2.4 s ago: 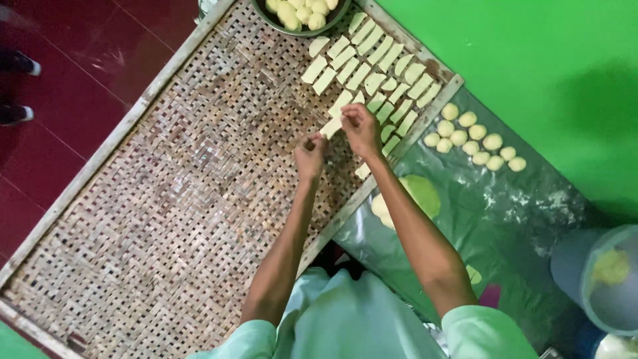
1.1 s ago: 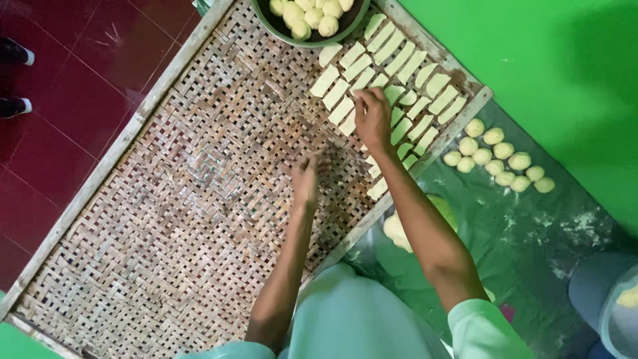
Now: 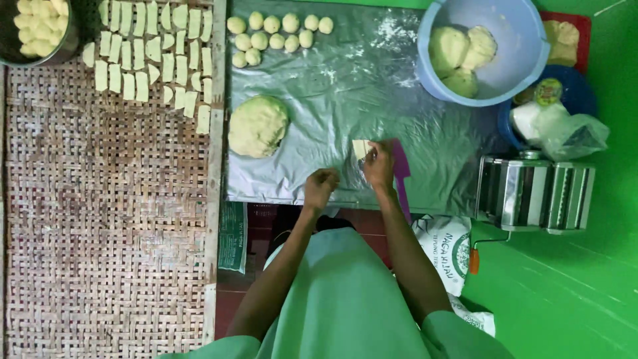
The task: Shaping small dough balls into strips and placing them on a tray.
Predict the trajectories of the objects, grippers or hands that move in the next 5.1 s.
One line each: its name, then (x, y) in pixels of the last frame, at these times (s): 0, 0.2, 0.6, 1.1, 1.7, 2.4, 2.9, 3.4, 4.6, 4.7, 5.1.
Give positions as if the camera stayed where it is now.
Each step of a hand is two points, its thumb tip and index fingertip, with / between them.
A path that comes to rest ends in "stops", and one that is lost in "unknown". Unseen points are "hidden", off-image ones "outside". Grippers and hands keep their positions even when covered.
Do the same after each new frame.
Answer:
small dough end piece: (368, 148) (371, 149) (369, 148) (371, 143) (373, 144) (268, 132) (165, 118) (145, 85) (133, 80) stops
flat dough strip: (359, 150) (359, 150) (359, 150) hidden hidden (251, 171) hidden hidden (95, 137) (101, 139) (126, 149)
left hand: (333, 177)/(335, 174) (337, 185)/(340, 184) (341, 181)/(340, 178) (355, 139)/(352, 121) (349, 132)/(351, 130) (267, 160)/(257, 155) (161, 121)/(165, 120) (157, 89)/(160, 94) (118, 121)/(127, 117) (121, 127)/(132, 127) (144, 140)/(154, 136)
right hand: (370, 151)/(368, 143) (374, 149)/(373, 141) (374, 148)/(373, 146) (376, 144)/(376, 139) (378, 146)/(378, 141) (273, 130)/(272, 124) (171, 114)/(172, 110) (147, 79)/(143, 75) (138, 125)/(134, 120) (153, 135)/(145, 129) (165, 146)/(163, 141)

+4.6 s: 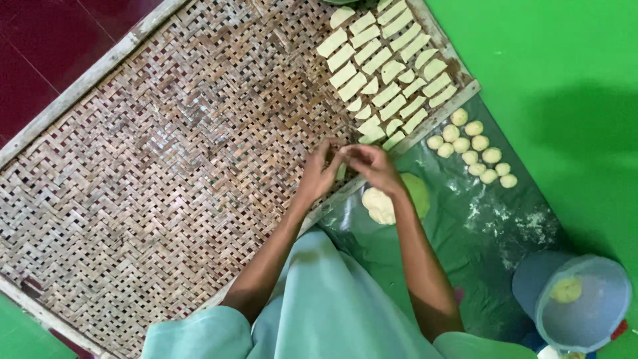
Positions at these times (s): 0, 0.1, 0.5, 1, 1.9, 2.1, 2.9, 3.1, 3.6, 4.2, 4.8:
flat dough strip: (341, 170) (342, 174) (344, 191) (353, 167) (356, 160) (360, 165) (411, 202) stops
small dough ball: (436, 143) (436, 143) (436, 143) (436, 143) (436, 143) (436, 143) (436, 143) (436, 143) hidden hidden (475, 141)
left hand: (343, 149)/(343, 144) (349, 164)/(344, 160) (338, 173)/(338, 168) (343, 168)/(342, 159) (340, 165)/(337, 159) (336, 179)/(335, 172) (382, 249)/(385, 245) (400, 253)/(401, 246) (426, 151)/(437, 140) (451, 128)/(454, 121) (471, 158)/(483, 149)
right hand: (349, 163)/(345, 151) (347, 175)/(344, 163) (345, 189)/(346, 183) (360, 164)/(361, 157) (363, 157)/(365, 155) (367, 160)/(366, 157) (409, 268)/(413, 262) (409, 279)/(413, 273) (421, 309)/(418, 303) (417, 289)/(418, 284) (416, 292)/(417, 286)

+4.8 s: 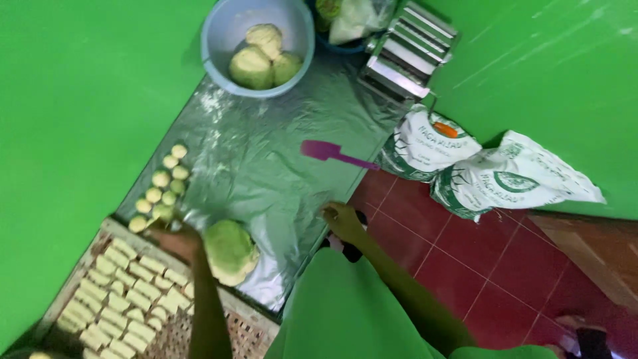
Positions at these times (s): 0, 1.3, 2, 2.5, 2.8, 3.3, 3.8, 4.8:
small dough ball: (158, 226) (288, 249) (330, 214) (406, 209) (462, 205) (468, 195) (467, 193) (460, 168)
left hand: (176, 217)/(160, 218) (216, 220)/(208, 228) (302, 210)/(306, 211) (387, 179)/(398, 185) (473, 192)/(473, 206) (468, 194)/(457, 185) (464, 196)/(454, 177) (461, 171)/(457, 167)
right hand: (324, 212)/(320, 208) (275, 248)/(277, 242) (318, 210)/(315, 210) (407, 184)/(394, 171) (486, 173)/(465, 161) (481, 196)/(478, 182) (455, 205)/(473, 169) (444, 170)/(455, 146)

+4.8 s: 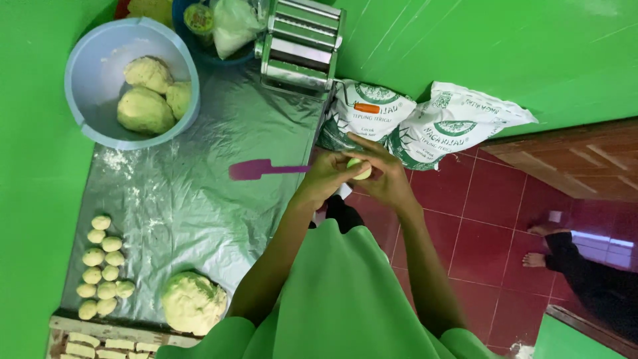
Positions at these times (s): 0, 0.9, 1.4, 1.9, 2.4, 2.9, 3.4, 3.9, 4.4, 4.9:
small dough ball: (359, 169) (357, 170) (353, 177) (347, 174) (347, 176) (347, 171) (344, 172) (344, 167) (336, 168) (329, 153)
left hand: (364, 168)/(364, 162) (359, 175)/(359, 171) (356, 179)/(353, 174) (350, 180)/(350, 178) (354, 177)/(351, 180) (358, 176)/(356, 176) (358, 177)/(353, 176) (347, 169)/(342, 164) (336, 174)/(331, 166) (326, 161)/(319, 155)
right hand: (345, 174)/(345, 150) (344, 171)/(345, 151) (346, 187)/(354, 155) (339, 182)/(341, 161) (331, 193)/(335, 152) (337, 181)/(335, 159) (334, 179)/(333, 160) (336, 181)/(343, 142) (340, 175)/(342, 161) (332, 160)/(331, 145)

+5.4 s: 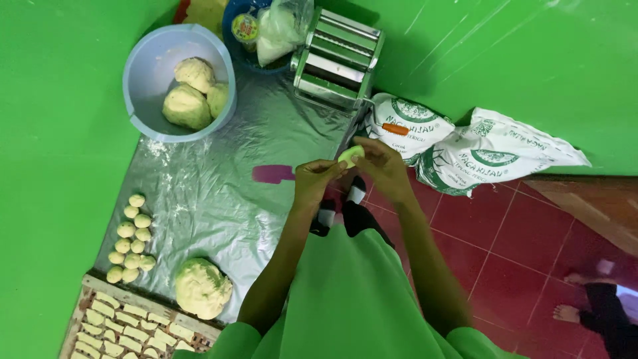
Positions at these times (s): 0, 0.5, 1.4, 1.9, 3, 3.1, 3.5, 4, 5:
small dough ball: (351, 156) (353, 125) (338, 87) (333, 89) (318, 101) stops
pasta machine crank with orange handle: (396, 129) (396, 129) (396, 129) (397, 108) (408, 130) (409, 112) (395, 106) (375, 166) (414, 102)
left hand: (346, 165)/(340, 166) (355, 135)/(354, 136) (327, 89)/(334, 65) (330, 91)/(332, 72) (285, 107)/(291, 114) (285, 119)/(296, 117) (285, 114)/(289, 120) (294, 110)/(302, 111) (299, 97)/(306, 95)
right hand: (352, 160)/(355, 140) (370, 117)/(373, 107) (331, 86)/(333, 71) (382, 100)/(382, 89) (394, 122)/(391, 119) (390, 104)/(390, 110) (375, 100)/(378, 77) (360, 163)/(366, 159) (399, 90)/(401, 91)

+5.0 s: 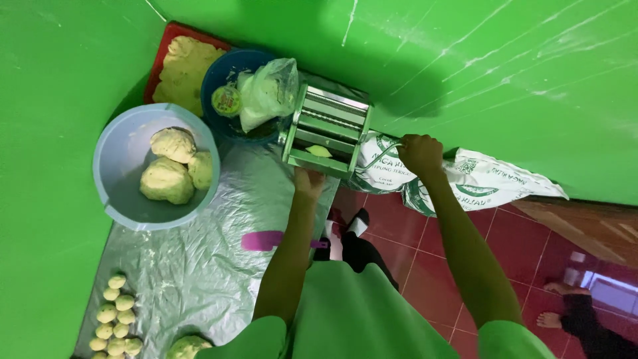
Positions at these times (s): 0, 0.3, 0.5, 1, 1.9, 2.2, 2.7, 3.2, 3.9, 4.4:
small dough ball: (319, 152) (319, 152) (319, 152) (319, 152) (321, 174) (321, 172) (322, 172) (326, 174) (326, 191) (355, 199)
pasta machine crank with orange handle: (417, 148) (402, 152) (392, 180) (396, 213) (416, 144) (399, 172) (406, 205) (437, 150) (408, 219) hidden
left hand: (302, 154)/(308, 152) (304, 159)/(309, 158) (305, 161)/(311, 158) (312, 162)/(311, 161) (311, 173)/(313, 170) (307, 173)/(312, 170) (309, 173)/(313, 170) (314, 178)/(317, 175) (313, 201)/(319, 197) (350, 207)/(355, 200)
right hand: (403, 148)/(405, 147) (391, 151)/(396, 154) (380, 183)/(387, 180) (376, 216)/(388, 218) (403, 136)/(409, 141) (385, 173)/(397, 174) (392, 204)/(400, 211) (421, 155)/(426, 155) (396, 222)/(406, 227) (474, 207)/(477, 189)

